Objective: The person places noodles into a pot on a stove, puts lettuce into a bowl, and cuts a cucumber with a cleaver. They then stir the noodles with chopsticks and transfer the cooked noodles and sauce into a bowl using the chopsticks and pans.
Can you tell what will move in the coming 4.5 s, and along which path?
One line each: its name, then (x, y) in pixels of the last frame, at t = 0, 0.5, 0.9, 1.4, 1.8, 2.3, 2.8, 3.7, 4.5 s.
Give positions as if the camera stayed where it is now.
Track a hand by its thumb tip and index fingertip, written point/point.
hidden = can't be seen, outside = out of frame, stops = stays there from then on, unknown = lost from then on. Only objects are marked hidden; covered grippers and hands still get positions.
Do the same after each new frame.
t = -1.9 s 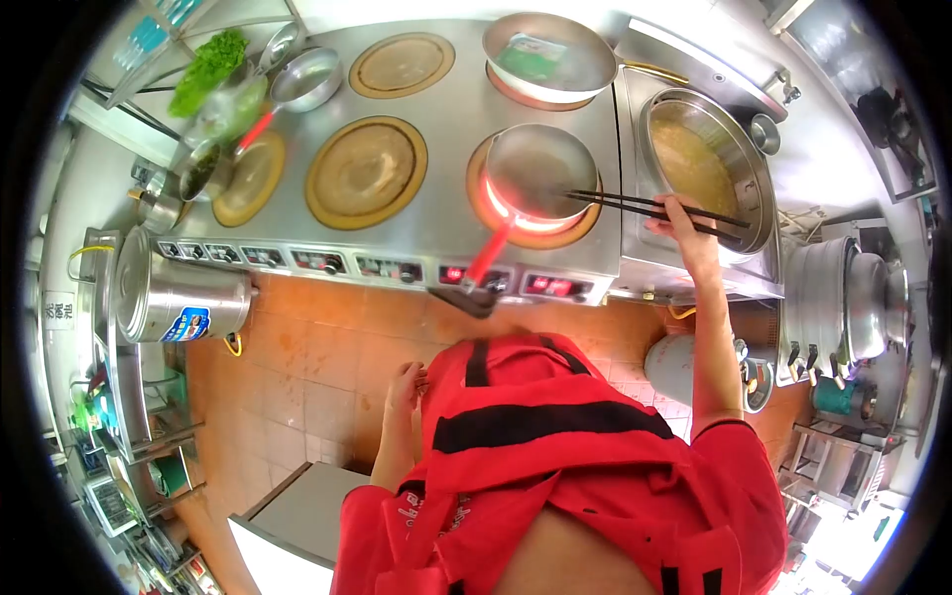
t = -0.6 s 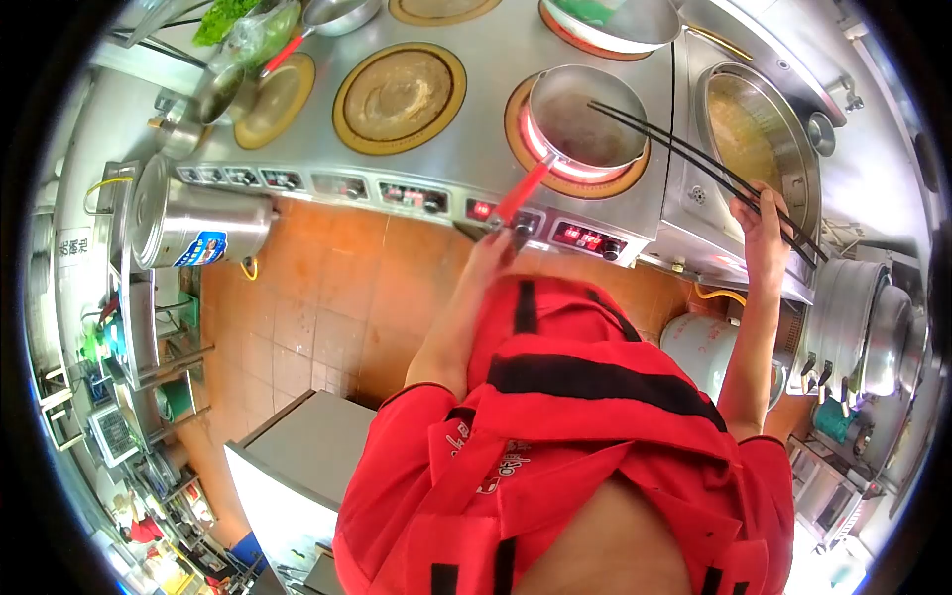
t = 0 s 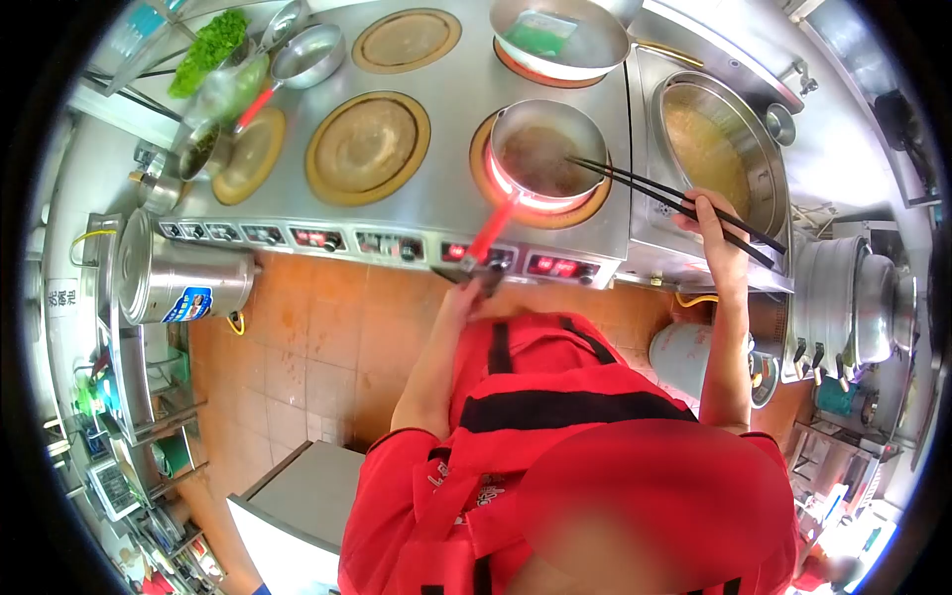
pair of long black chopsticks: (680, 202) (668, 201) (679, 198) (671, 196) (683, 203) (662, 208) (640, 186) (666, 202) (681, 195)
left hand: (476, 279)/(481, 288) (455, 343)/(457, 350) (457, 333)/(460, 338) (451, 338)/(453, 343) (449, 338)/(451, 342) (449, 342)/(451, 346) (449, 343)/(451, 346) (450, 322)/(453, 325) (453, 325)/(458, 327)
right hand: (697, 200)/(686, 193) (683, 197)/(672, 191) (692, 197)/(681, 191) (682, 192)/(672, 187) (705, 202)/(693, 197) (683, 201)/(670, 196) (665, 186)/(652, 181) (683, 199)/(673, 194) (699, 192)/(687, 188)

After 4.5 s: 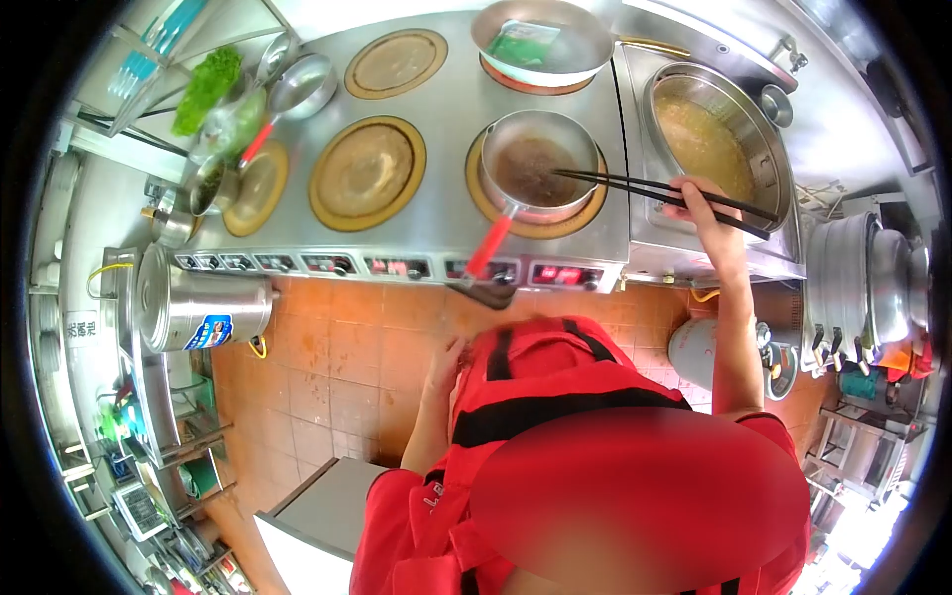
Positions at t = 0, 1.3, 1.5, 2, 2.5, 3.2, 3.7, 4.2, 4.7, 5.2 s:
steel saucepan with red handle: (540, 161) (544, 160) (545, 160) (543, 159) (542, 158) (543, 160) (549, 159) (541, 161) (669, 327) (705, 559)
pair of long black chopsticks: (668, 193) (652, 207) (652, 216) (650, 191) (624, 225) (637, 220) (671, 209) (674, 283) (677, 474) outside
left hand: (462, 339)/(467, 341) (484, 242)/(505, 250) (488, 243)/(505, 245) (493, 246)/(504, 253) (499, 247)/(508, 252) (499, 245)/(510, 252) (511, 254)/(509, 262) (487, 257)/(479, 261) (546, 375)/(550, 368) (639, 560)/(639, 554)
right hand: (686, 189)/(673, 185) (667, 205)/(654, 197) (656, 212)/(647, 204) (662, 196)/(654, 186) (629, 226)/(624, 210) (640, 217)/(632, 202) (684, 209)/(670, 199) (724, 334)/(713, 314) (682, 525)/(686, 506) outside

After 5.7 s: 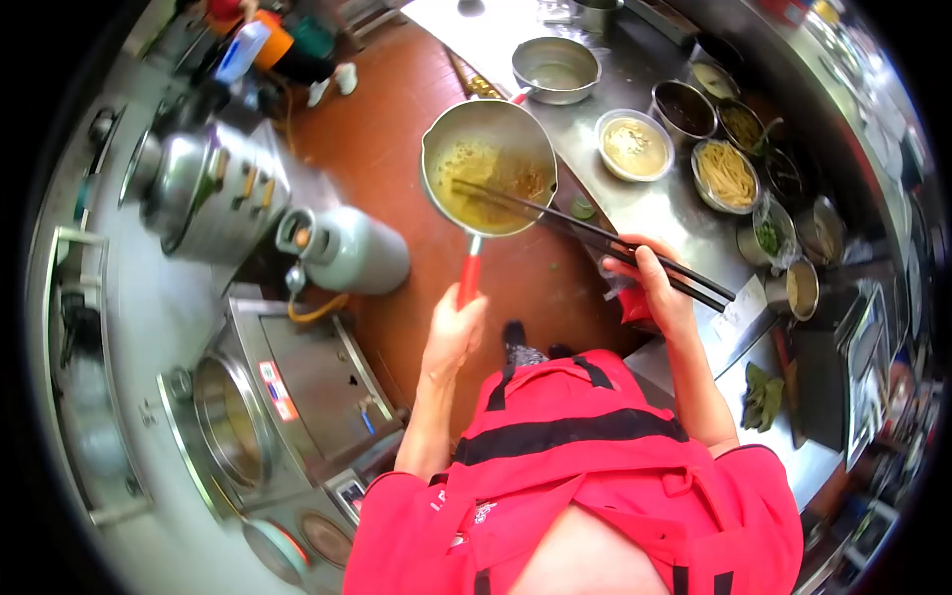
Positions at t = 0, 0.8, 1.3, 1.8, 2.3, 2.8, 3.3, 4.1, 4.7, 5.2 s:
steel saucepan with red handle: (488, 170) (611, 87) (635, 103) (648, 102) (643, 90) (637, 89) (630, 92) (628, 88) (632, 85) (635, 103)
pair of long black chopsticks: (598, 235) (700, 201) (699, 199) (709, 210) (714, 200) (674, 212) (690, 246) (708, 211) (706, 215) (723, 230)
left hand: (484, 299)/(478, 300) (566, 178)/(561, 177) (581, 178)/(574, 167) (571, 158)/(569, 145) (571, 154)/(567, 139) (577, 167)/(570, 157) (564, 169)/(556, 158) (567, 171)/(563, 165) (578, 169)/(575, 165) (570, 179)/(562, 165)
right hand: (646, 251)/(631, 237) (723, 221)/(714, 208) (710, 214)/(705, 203) (720, 223)/(714, 213) (727, 222)/(720, 207) (709, 251)/(695, 238) (712, 277)/(702, 265) (741, 249)/(729, 237) (730, 238)/(721, 228) (745, 262)/(737, 251)

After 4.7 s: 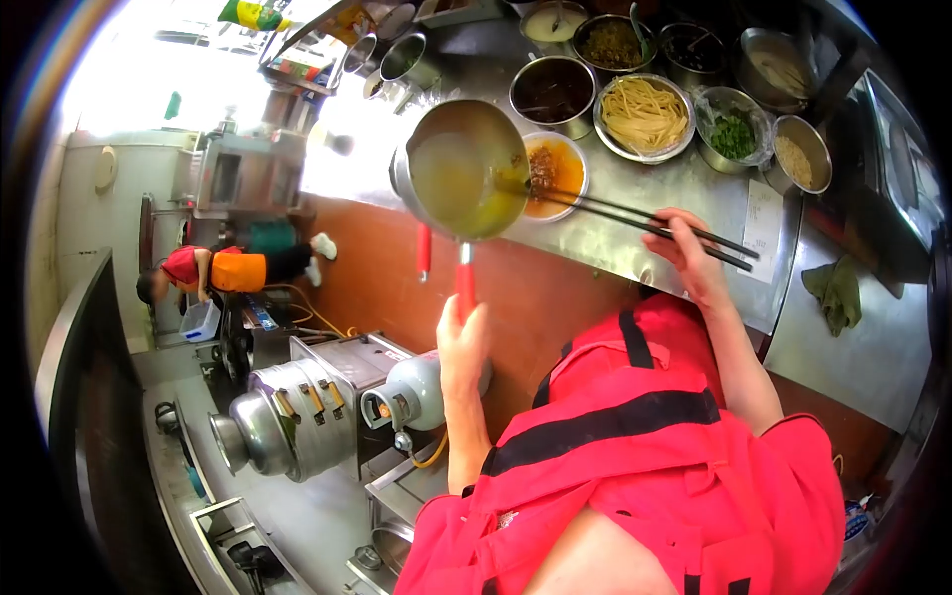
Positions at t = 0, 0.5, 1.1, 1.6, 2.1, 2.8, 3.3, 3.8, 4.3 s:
steel saucepan with red handle: (461, 171) (483, 179) (448, 178) (445, 176) (476, 184) (469, 195) (436, 215) (444, 217) (412, 259)
pair of long black chopsticks: (637, 217) (663, 223) (681, 230) (613, 237) (632, 238) (666, 228) (659, 235) (554, 271) (493, 342)
left hand: (483, 306)/(481, 298) (488, 312)/(475, 300) (467, 315)/(464, 307) (469, 312)/(466, 304) (483, 319)/(474, 309) (480, 328)/(473, 319) (449, 330)/(463, 327) (472, 335)/(485, 336) (448, 366)/(460, 367)
right hand: (678, 220)/(663, 213) (708, 240)/(694, 229) (733, 251)/(718, 239) (658, 242)/(640, 234) (677, 247)/(663, 240) (718, 246)/(704, 235) (701, 260)/(686, 250) (570, 310)/(560, 292) (533, 363)/(519, 358)

